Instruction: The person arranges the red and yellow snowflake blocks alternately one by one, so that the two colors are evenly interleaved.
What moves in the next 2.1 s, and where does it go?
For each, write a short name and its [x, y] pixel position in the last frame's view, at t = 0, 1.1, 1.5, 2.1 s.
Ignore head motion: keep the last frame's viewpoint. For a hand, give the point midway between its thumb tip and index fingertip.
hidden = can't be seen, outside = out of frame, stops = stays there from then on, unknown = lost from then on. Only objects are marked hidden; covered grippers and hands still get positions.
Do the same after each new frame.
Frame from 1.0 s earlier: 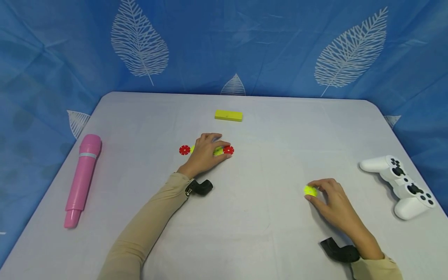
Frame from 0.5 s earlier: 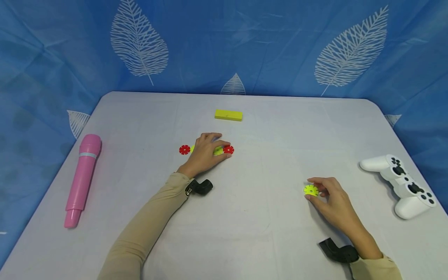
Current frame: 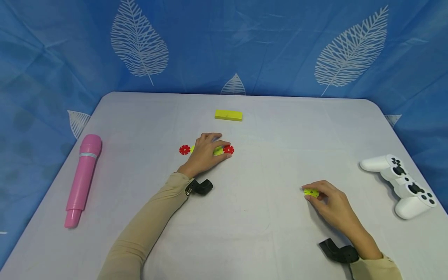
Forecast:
yellow snowflake block: [311, 193] [273, 173] [254, 154] hidden
right hand: [308, 194] [270, 174] [251, 154] unknown

